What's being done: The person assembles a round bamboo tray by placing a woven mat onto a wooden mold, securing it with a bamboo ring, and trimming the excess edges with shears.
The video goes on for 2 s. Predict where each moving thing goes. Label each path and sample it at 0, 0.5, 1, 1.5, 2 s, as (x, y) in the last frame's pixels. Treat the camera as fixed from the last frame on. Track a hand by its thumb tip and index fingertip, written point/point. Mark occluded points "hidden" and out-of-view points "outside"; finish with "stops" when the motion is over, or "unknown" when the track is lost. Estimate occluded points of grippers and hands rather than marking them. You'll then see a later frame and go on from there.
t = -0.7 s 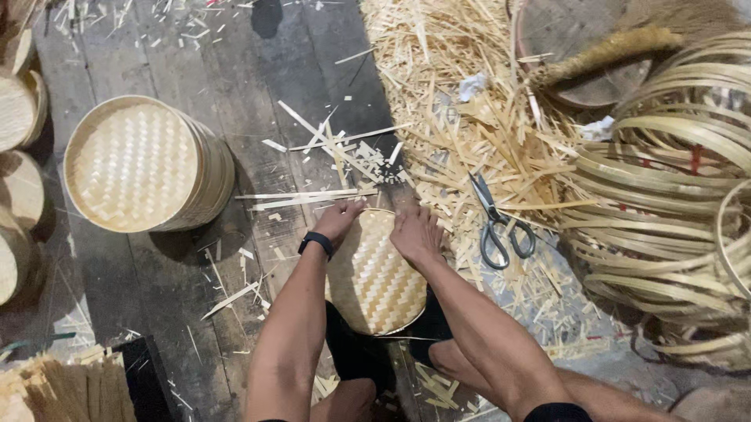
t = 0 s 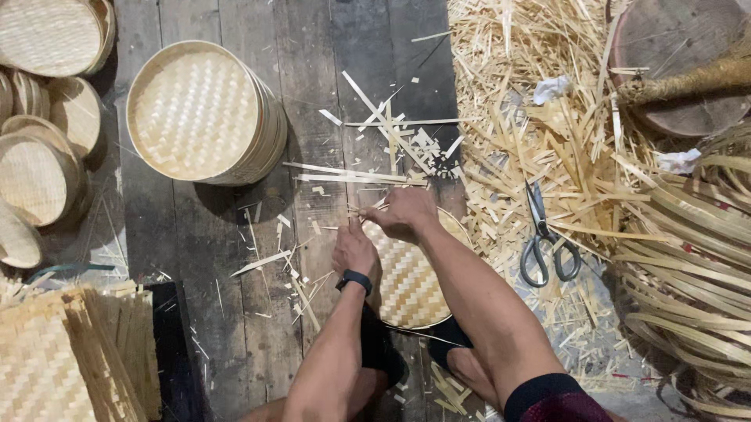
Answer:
round woven bamboo tray on wooden mold: (413, 270) (407, 261) (420, 251) (431, 285) (406, 277)
metal shears: (543, 238) (543, 238) (543, 238) (543, 238) (532, 254)
left hand: (355, 219)/(353, 232) (346, 215)/(347, 224) (397, 225)/(376, 209) (406, 335)/(419, 320) (436, 301)/(398, 237)
right hand: (360, 213)/(397, 217) (436, 197)/(442, 189) (731, 389)/(718, 365) (545, 295)/(554, 289) (525, 291)/(544, 274)

